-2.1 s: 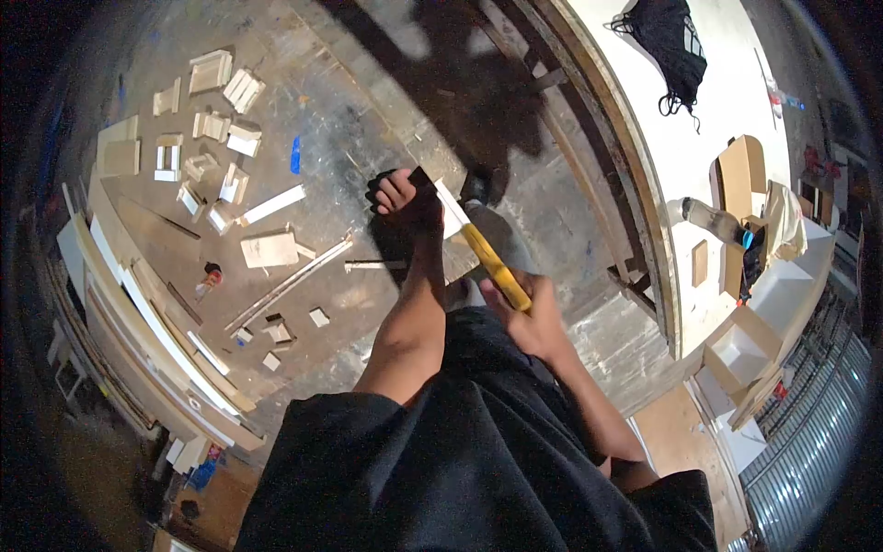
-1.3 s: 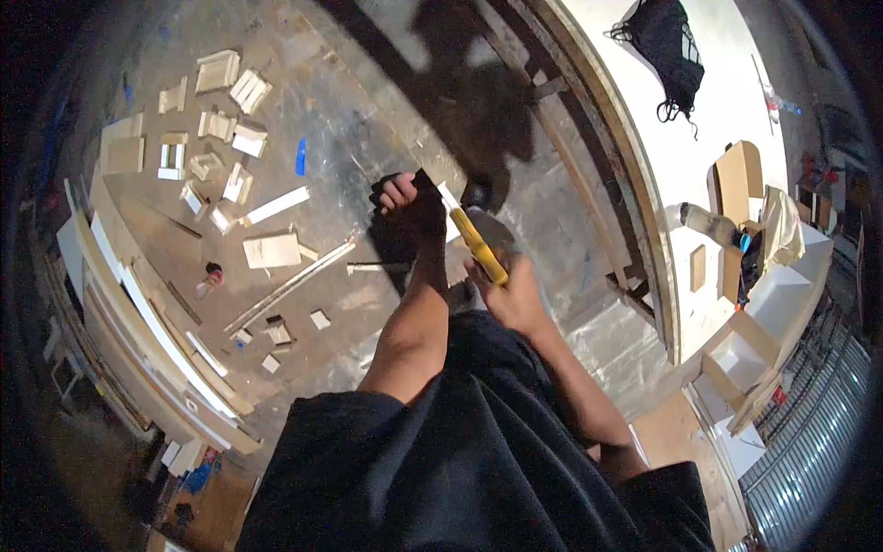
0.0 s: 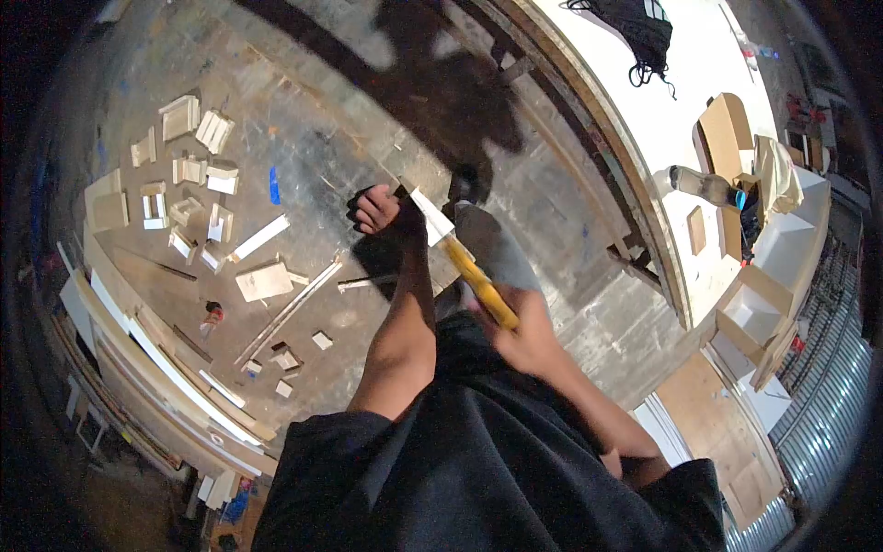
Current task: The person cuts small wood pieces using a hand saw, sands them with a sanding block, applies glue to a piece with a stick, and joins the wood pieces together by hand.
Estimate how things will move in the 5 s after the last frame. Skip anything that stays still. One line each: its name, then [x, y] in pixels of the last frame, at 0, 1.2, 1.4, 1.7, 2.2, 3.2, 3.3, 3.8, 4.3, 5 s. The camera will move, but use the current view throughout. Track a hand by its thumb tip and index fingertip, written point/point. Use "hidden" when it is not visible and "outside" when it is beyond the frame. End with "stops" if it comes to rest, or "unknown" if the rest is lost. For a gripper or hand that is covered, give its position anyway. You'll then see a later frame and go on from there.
yellow-handled hand saw: [451, 244] [436, 234] [433, 234] [442, 244] [461, 260] [476, 274] [459, 250] [477, 279] [462, 251] [472, 265]
right hand: [469, 300]/[481, 300] [455, 281]/[473, 290] [452, 288]/[470, 294] [466, 301]/[482, 306] [480, 313]/[487, 306] [504, 333]/[516, 340] [483, 301]/[496, 309] [501, 337]/[509, 333] [491, 308]/[496, 307] [494, 316]/[498, 315]

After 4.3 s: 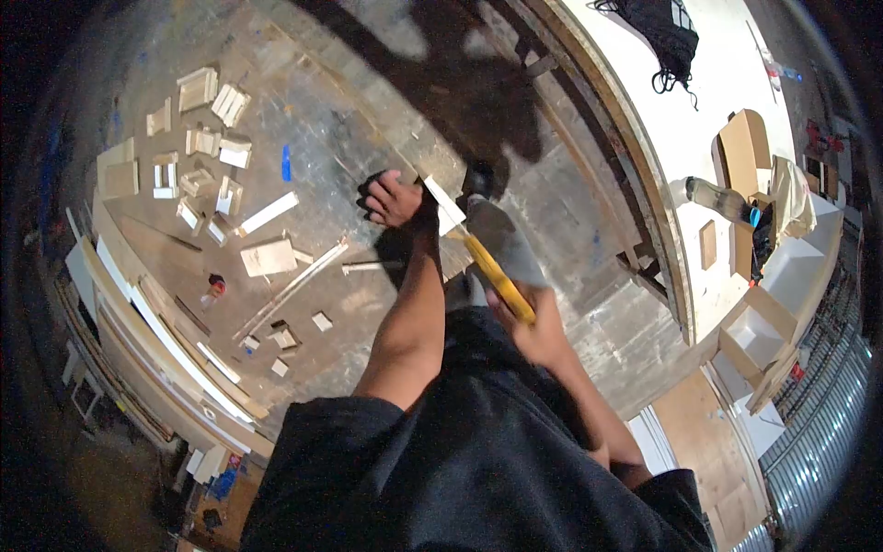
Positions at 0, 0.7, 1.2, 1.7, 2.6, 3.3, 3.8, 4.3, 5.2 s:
yellow-handled hand saw: [469, 240] [479, 256] [466, 245] [478, 258] [485, 261] [487, 260] [478, 244] [499, 270] [484, 253]
right hand: [495, 301]/[499, 300] [497, 309]/[502, 309] [491, 301]/[497, 302] [499, 316]/[501, 312] [507, 323]/[509, 316] [508, 323]/[514, 321] [499, 305]/[510, 309] [522, 329]/[524, 325] [506, 321]/[515, 321]

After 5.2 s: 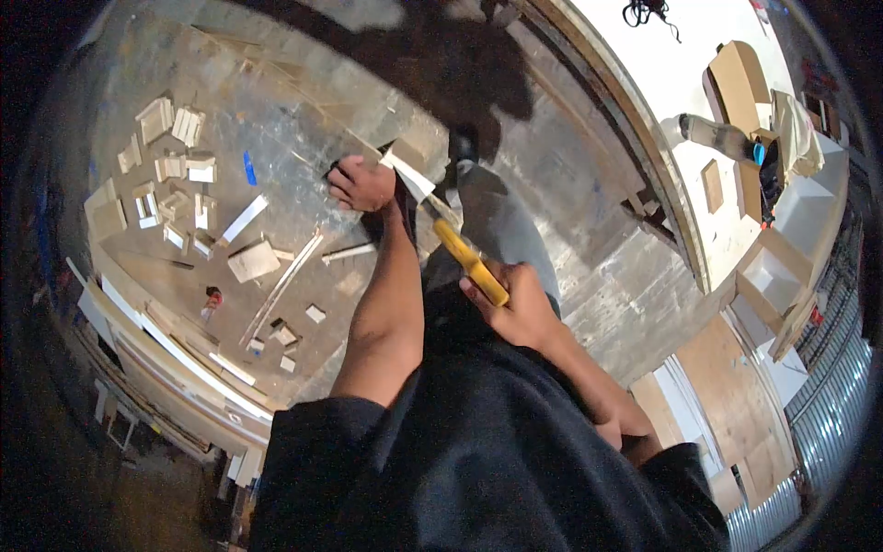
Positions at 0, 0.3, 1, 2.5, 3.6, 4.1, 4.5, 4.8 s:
yellow-handled hand saw: [440, 226] [449, 220] [449, 228] [485, 273] [403, 155] [422, 162] [438, 163] [411, 161]
small pale rectangular wood piece: [408, 182] [407, 178] [409, 180] [407, 179] [392, 183] [396, 186] [392, 186] [388, 189]
right hand: [472, 297]/[485, 295] [479, 272]/[491, 275] [475, 286]/[487, 285] [517, 353]/[532, 349] [402, 171]/[416, 173] [417, 177]/[417, 176] [427, 169]/[432, 177] [419, 179]/[429, 185]

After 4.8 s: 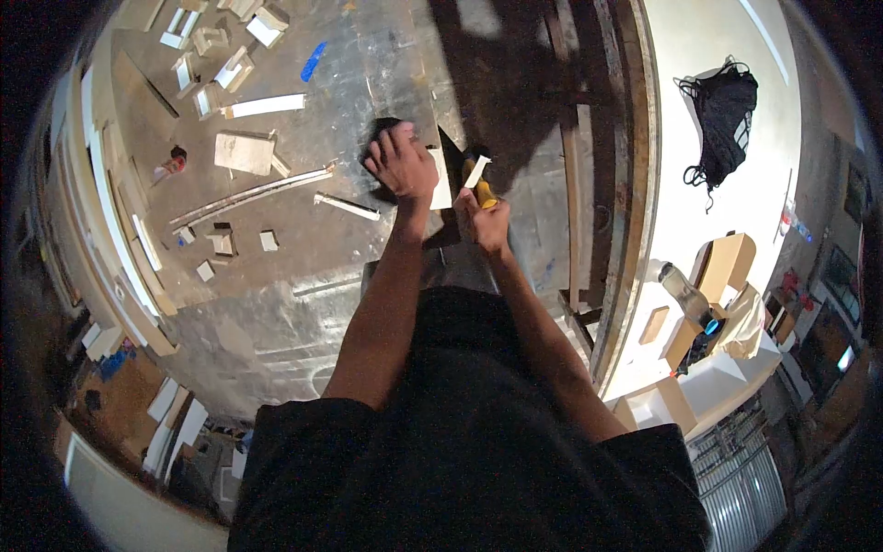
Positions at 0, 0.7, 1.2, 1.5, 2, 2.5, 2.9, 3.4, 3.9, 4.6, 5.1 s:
yellow-handled hand saw: [466, 168] [503, 182] [416, 170] [413, 176] [469, 186] [494, 189] [421, 206] [369, 237] [325, 256] [400, 177] [347, 143]
small pale rectangular wood piece: [433, 179] [347, 183] [283, 232] [296, 226] [391, 212] [331, 230] [300, 264] [232, 276] [237, 287] [251, 286] [202, 313]
narrow wood offcut strip: [476, 172] [498, 201] [388, 201] [383, 200] [374, 198] [365, 196] [365, 196] [365, 196] [365, 196] [365, 196] hidden
left hand: [412, 138]/[410, 128] [345, 173]/[355, 176] [283, 228]/[296, 228] [298, 223]/[309, 223] [404, 217]/[409, 212] [340, 237]/[344, 231] [313, 272]/[311, 262] [230, 283]/[236, 273] [236, 296]/[238, 279] [247, 285]/[248, 275] [185, 302]/[200, 298]
right hand: [463, 188]/[465, 199] [473, 246]/[476, 235] [376, 237]/[391, 227] [372, 249]/[389, 233] [452, 265]/[446, 252] [467, 286]/[470, 269] [413, 297]/[416, 280] [332, 296]/[335, 290] [298, 318]/[306, 313] [403, 272]/[403, 255] [337, 243]/[344, 227]

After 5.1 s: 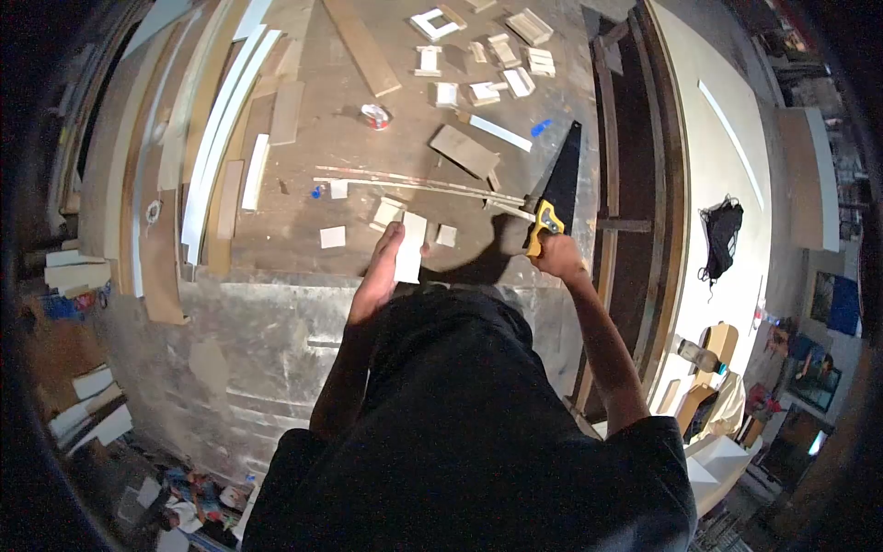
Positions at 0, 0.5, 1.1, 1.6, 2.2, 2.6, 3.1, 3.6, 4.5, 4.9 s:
yellow-handled hand saw: [559, 190] [550, 174] stops
small pale rectangular wood piece: [410, 247] [373, 234] [362, 193] [433, 187] [396, 213] [394, 269] [373, 263] [390, 292] [282, 309] [299, 313]
wooden sanding block: [464, 150] [464, 150] [467, 147] [484, 200] [479, 192] [423, 217] [475, 229] [391, 231] [334, 201] [344, 221]
left hand: [400, 223]/[414, 232] [356, 214]/[381, 214] [371, 205]/[350, 138] [443, 206]/[429, 164] [383, 203]/[386, 174] [397, 233]/[411, 229] [369, 247]/[378, 238] [378, 286]/[379, 253] [289, 267]/[286, 295] [297, 283]/[327, 294]
right hand: [533, 254]/[542, 244] [514, 230]/[530, 219] [468, 169]/[461, 138] [484, 243]/[494, 179] [472, 236]/[489, 170] [452, 254]/[436, 193] [485, 261]/[470, 213] [409, 279]/[392, 215] [328, 257]/[324, 186] [329, 282]/[332, 206]

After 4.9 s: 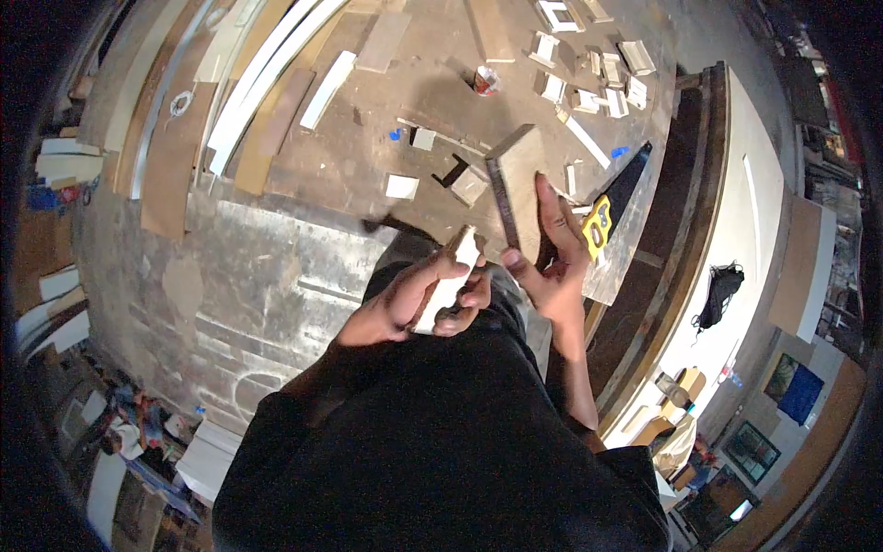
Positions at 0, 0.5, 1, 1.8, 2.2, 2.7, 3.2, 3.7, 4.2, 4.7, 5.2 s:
small pale rectangular wood piece: [447, 280] [473, 307] [482, 284] [486, 299] [495, 320] [487, 292] [471, 284] [458, 255] [454, 227] [449, 263] [484, 267]
wooden sanding block: [516, 193] [508, 240] [567, 242] [533, 261] [533, 267] [550, 264] [520, 234] [518, 208] [560, 211] [559, 207] [516, 220]
left hand: [461, 246]/[487, 266] [494, 284]/[490, 294] [484, 275]/[493, 267] [489, 301]/[502, 268] [489, 319]/[509, 291] [506, 280]/[505, 274] [478, 260]/[486, 262] [464, 228]/[479, 248] [444, 229]/[431, 203] [458, 256]/[459, 236] [483, 247]/[469, 205]
right hand: [496, 255]/[533, 179] [509, 301]/[521, 237] [552, 295]/[570, 242] [551, 314]/[538, 251] [554, 332]/[543, 271] [553, 328]/[555, 258] [521, 288]/[535, 231] [510, 262]/[533, 201] [560, 257]/[538, 212] [538, 251]/[558, 192] [508, 271]/[533, 217]

